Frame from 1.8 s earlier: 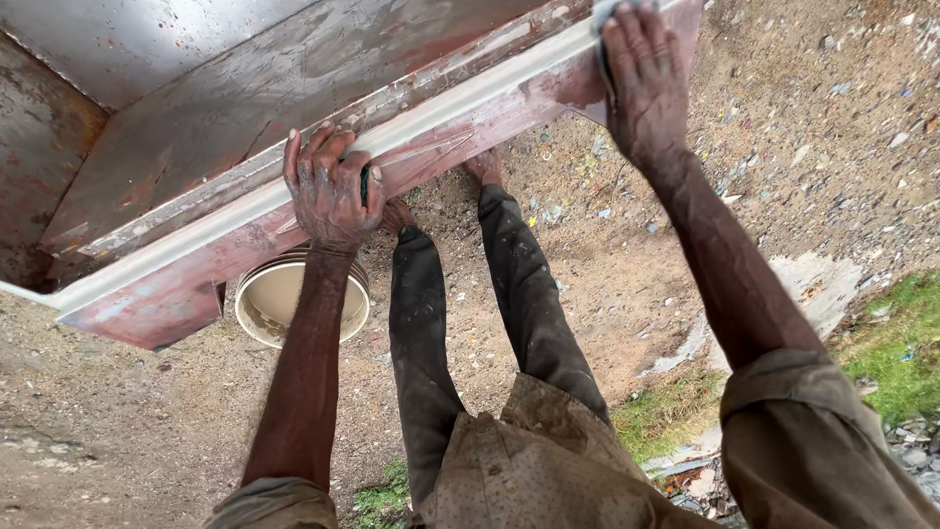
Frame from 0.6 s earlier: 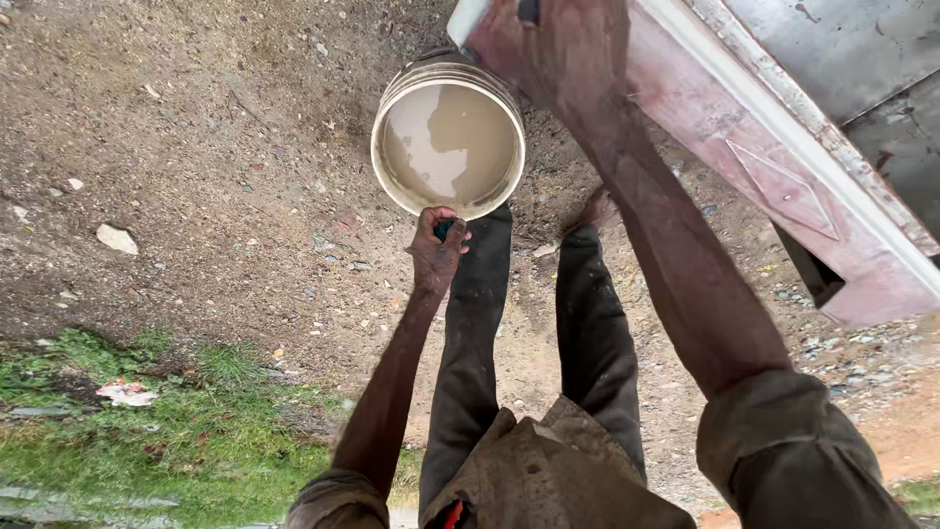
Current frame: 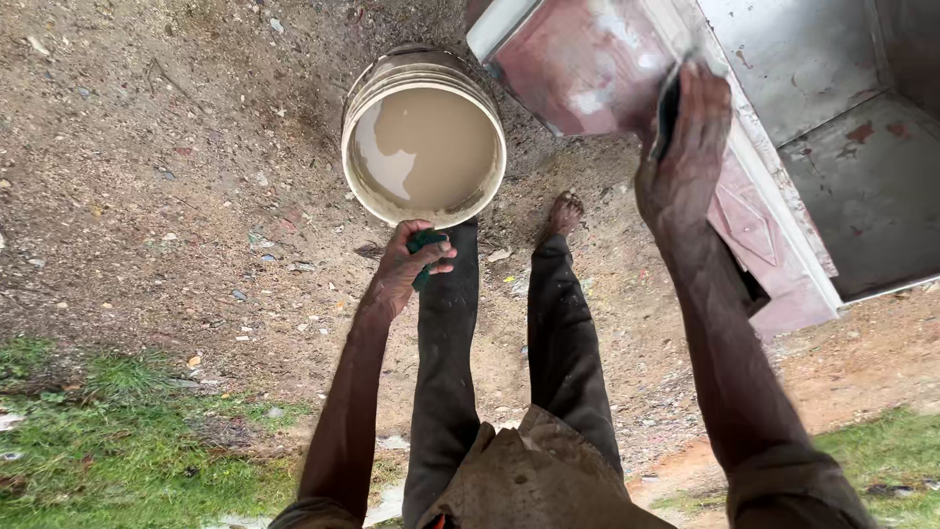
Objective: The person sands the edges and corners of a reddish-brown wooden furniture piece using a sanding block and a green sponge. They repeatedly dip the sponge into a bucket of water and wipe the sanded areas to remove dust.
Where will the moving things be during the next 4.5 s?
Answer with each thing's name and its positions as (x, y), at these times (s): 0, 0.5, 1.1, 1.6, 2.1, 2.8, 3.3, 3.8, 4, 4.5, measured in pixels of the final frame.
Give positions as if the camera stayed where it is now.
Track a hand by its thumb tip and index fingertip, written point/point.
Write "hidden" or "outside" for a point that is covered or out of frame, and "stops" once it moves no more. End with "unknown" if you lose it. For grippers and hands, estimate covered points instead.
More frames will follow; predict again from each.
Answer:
green sponge: (426, 247) (409, 182) (409, 158) outside hidden hidden hidden hidden hidden (720, 222)
dark gray sanding block: (676, 103) (471, 174) (450, 166) (463, 186) (483, 218) (499, 243) (553, 275) (577, 283) (589, 282) (706, 325)
left hand: (442, 245)/(431, 230) (431, 168)/(420, 161) (435, 150)/(424, 131) (534, 30)/outside unknown
right hand: (660, 114)/(684, 72) (471, 165)/(462, 144) (436, 155)/(433, 139) (465, 182)/(463, 162) (483, 213)/(478, 194) (502, 243)/(499, 221) (548, 277)/(551, 257) (580, 279)/(590, 265) (597, 277)/(601, 268) (701, 333)/(717, 310)

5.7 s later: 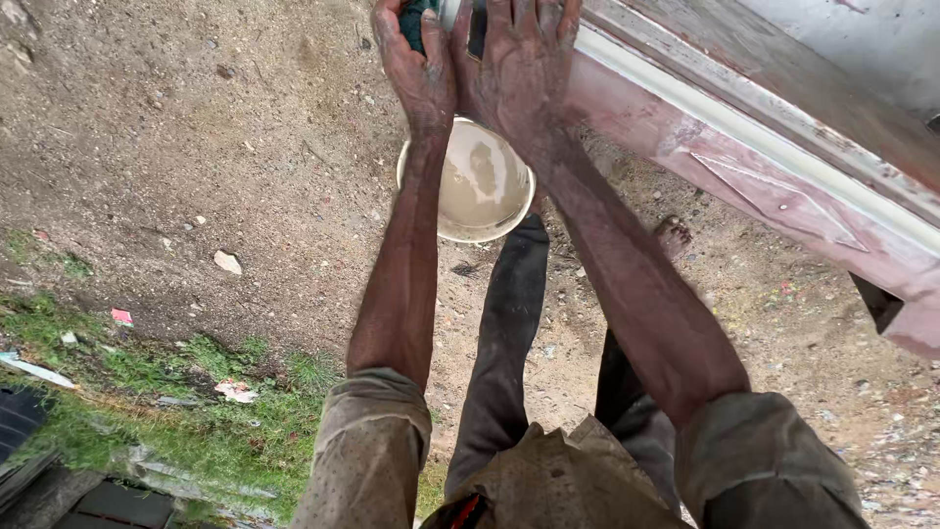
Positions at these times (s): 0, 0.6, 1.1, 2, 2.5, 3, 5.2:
green sponge: (416, 21) (466, 25) (487, 28) hidden hidden (476, 49) hidden
dark gray sanding block: (482, 26) (642, 69) (570, 28) (561, 41) (584, 57) (675, 44) (547, 61)
left hand: (427, 17)/outside (475, 27)/(454, 6) (497, 26)/(475, 10) (527, 48)/(494, 38) (507, 42)/(491, 37) (487, 32)/(470, 21) unknown
right hand: (494, 61)/outside (597, 78)/(620, 10) (606, 82)/(615, 16) (576, 82)/(595, 19) (590, 83)/(604, 20) (674, 104)/(679, 44) (556, 95)/(557, 28)

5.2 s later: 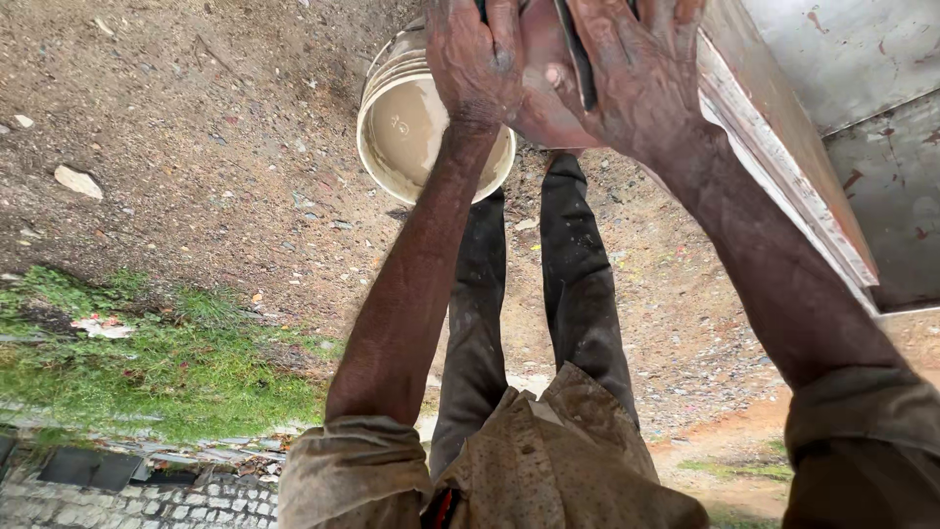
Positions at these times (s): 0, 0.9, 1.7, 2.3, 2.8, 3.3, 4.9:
green sponge: hidden outside outside outside outside hidden (690, 141)
dark gray sanding block: (580, 51) outside (741, 200) (718, 176) (598, 37) (645, 85) (778, 290)
right hand: (583, 94)/(601, 15) (520, 67)/outside (689, 202)/(717, 171) (686, 201)/(712, 169) (524, 110)/(578, 34) (594, 154)/(644, 113) (767, 272)/(810, 260)

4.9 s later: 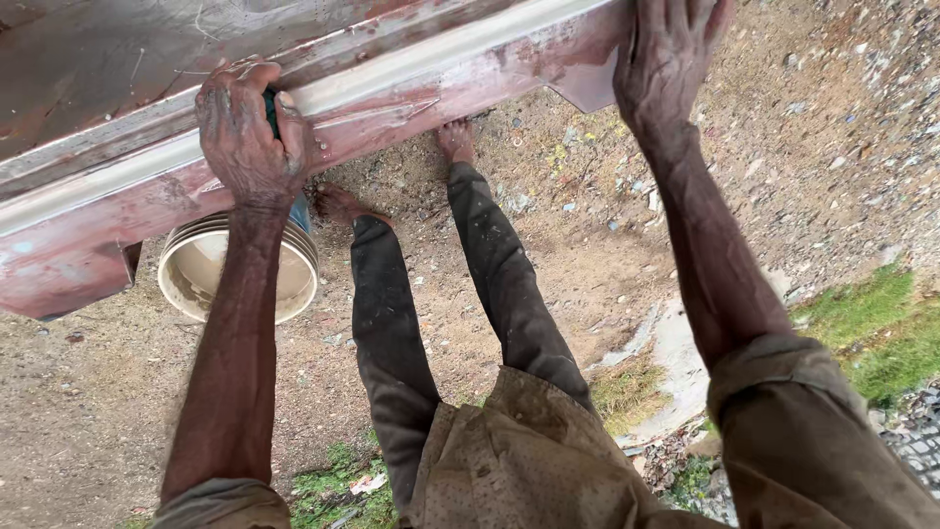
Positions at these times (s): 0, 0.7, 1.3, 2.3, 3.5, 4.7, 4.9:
green sponge: (272, 112) (271, 124) hidden hidden (286, 141) (282, 124) (291, 116)
dark gray sanding block: (634, 29) (589, 14) (590, 55) (590, 56) (557, 52) (650, 29) (414, 71)
left hand: (275, 99)/(268, 70) (283, 108)/(272, 88) (309, 122)/(304, 102) (300, 121)/(299, 106) (294, 117)/(293, 103) (290, 111)/(279, 90) (298, 102)/(282, 81)
right hand: (604, 29)/outside (559, 64)/(573, 14) (600, 58)/(630, 12) (598, 50)/(611, 31) (562, 69)/(582, 26) (627, 35)/outside (441, 137)/(418, 80)

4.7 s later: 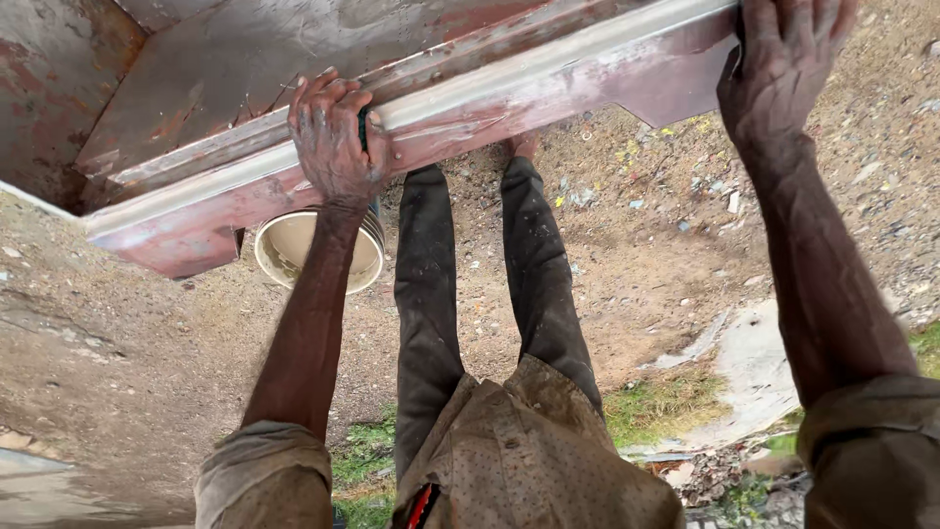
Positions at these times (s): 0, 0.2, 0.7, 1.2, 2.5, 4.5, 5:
green sponge: (363, 126) (371, 119) (395, 113) (277, 250) (199, 212) hidden hidden
dark gray sanding block: (742, 32) (486, 73) (508, 59) (552, 38) (310, 129) outside (653, 14)
left hand: (370, 114)/(363, 96) (378, 106)/(366, 87) (394, 95)/(384, 72) (280, 229)/(268, 222) (188, 200)/(184, 199) unknown
right hand: (715, 38)/outside (507, 136)/(489, 82) (518, 116)/(508, 65) (534, 86)/(530, 44) (324, 161)/(276, 137) (750, 25)/outside (631, 66)/(630, 19)

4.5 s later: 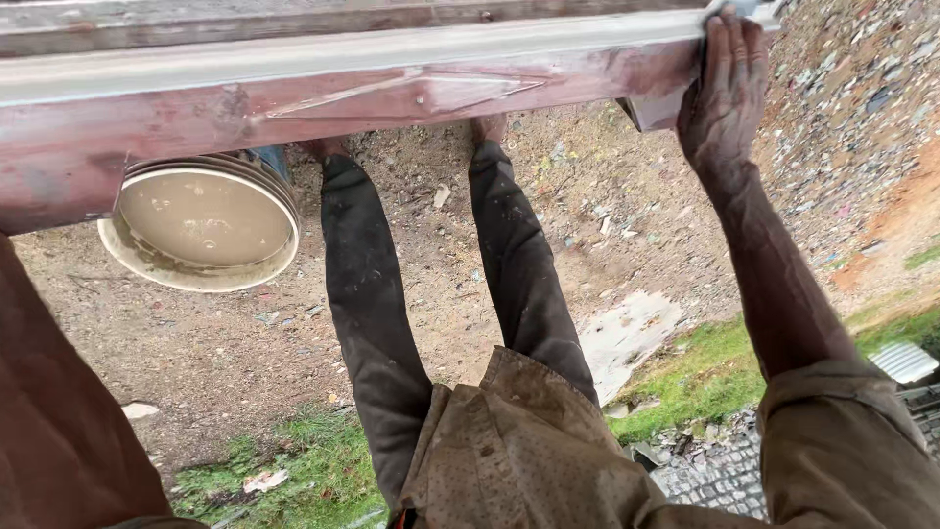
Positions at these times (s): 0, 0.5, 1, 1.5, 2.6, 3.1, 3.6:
green sponge: hidden hidden hidden outside hidden hidden (11, 133)
dark gray sanding block: (728, 22) (636, 31) (682, 16) (71, 87) (727, 15) (621, 15) outside
right hand: (693, 65)/(704, 21) (607, 76)/(617, 30) (654, 59)/outside (130, 131)/(76, 32) (694, 42)/outside (616, 47)/outside (229, 38)/outside

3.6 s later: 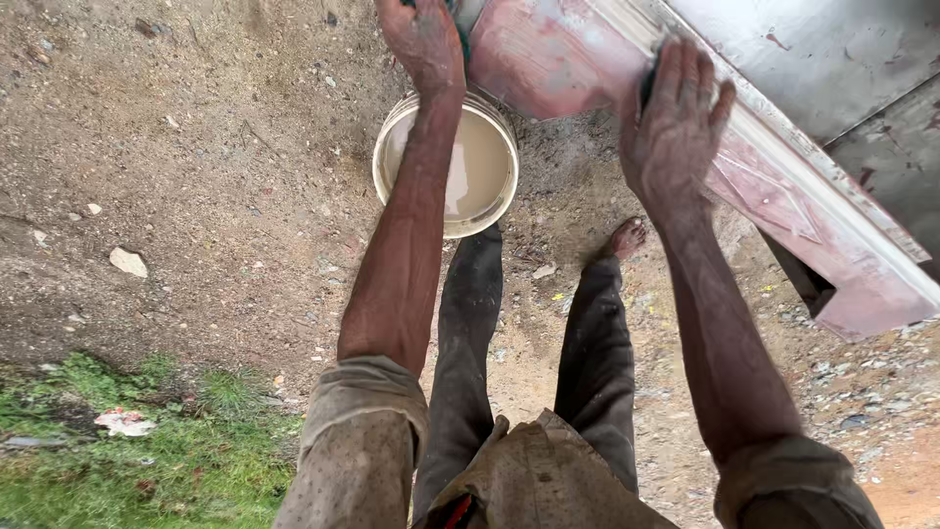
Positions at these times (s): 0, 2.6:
green sponge: (452, 26) (739, 138)
left hand: outside (741, 183)/(761, 153)
right hand: (637, 83)/(677, 48) (531, 265)/(528, 243)

